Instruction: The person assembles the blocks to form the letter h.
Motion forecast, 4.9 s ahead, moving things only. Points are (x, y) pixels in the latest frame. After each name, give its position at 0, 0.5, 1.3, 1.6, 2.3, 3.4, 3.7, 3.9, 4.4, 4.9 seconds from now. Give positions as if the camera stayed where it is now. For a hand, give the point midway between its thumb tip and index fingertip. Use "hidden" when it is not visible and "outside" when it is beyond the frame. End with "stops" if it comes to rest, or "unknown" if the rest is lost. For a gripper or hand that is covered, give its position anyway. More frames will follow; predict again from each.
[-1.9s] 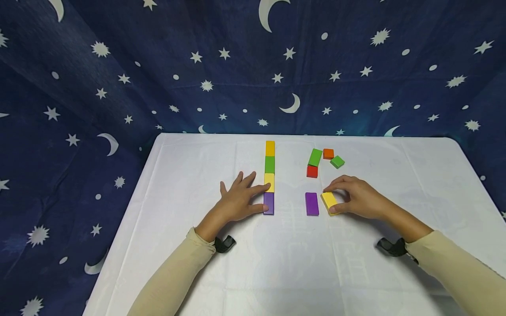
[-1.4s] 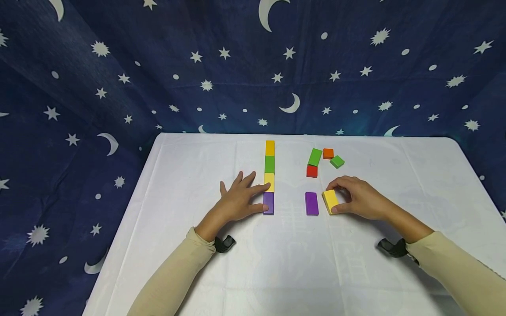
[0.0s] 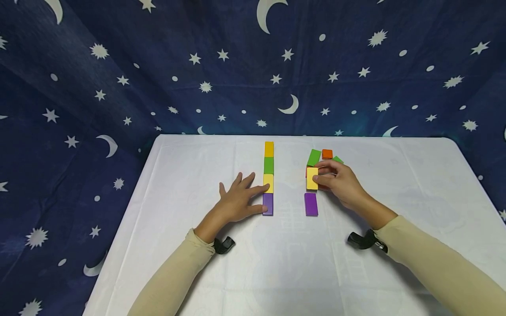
right hand: (317, 173) (313, 173) (313, 176) (312, 177) (313, 181) (312, 180) (313, 188) (313, 191) stops

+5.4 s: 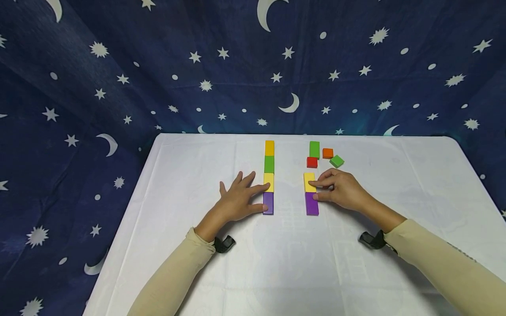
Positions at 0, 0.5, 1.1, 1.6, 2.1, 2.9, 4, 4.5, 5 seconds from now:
green rectangular block: (315, 149) (315, 149) (315, 149) (315, 149) (314, 149) (315, 149) (299, 149) (291, 153) (285, 153)
right hand: (316, 192) (315, 191) (318, 161) (316, 150) (318, 144) (319, 145) (306, 147) (297, 151) (292, 152)

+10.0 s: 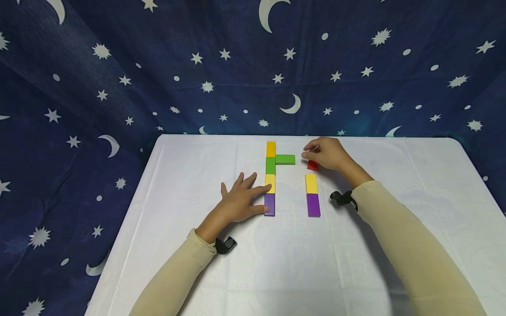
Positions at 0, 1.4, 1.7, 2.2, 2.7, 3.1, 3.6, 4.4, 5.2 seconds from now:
red square block: (312, 165) (311, 163) (305, 160) (301, 161) stops

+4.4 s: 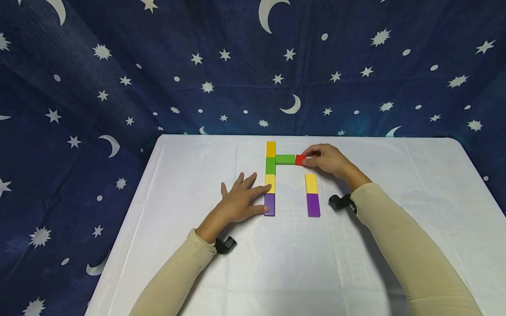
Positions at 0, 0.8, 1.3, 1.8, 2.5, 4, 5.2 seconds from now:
small green square block: hidden hidden hidden hidden (336, 164) (338, 163) (317, 162)
right hand: (305, 160) (305, 159) (305, 160) (306, 160) (322, 139) (339, 165) (320, 160)

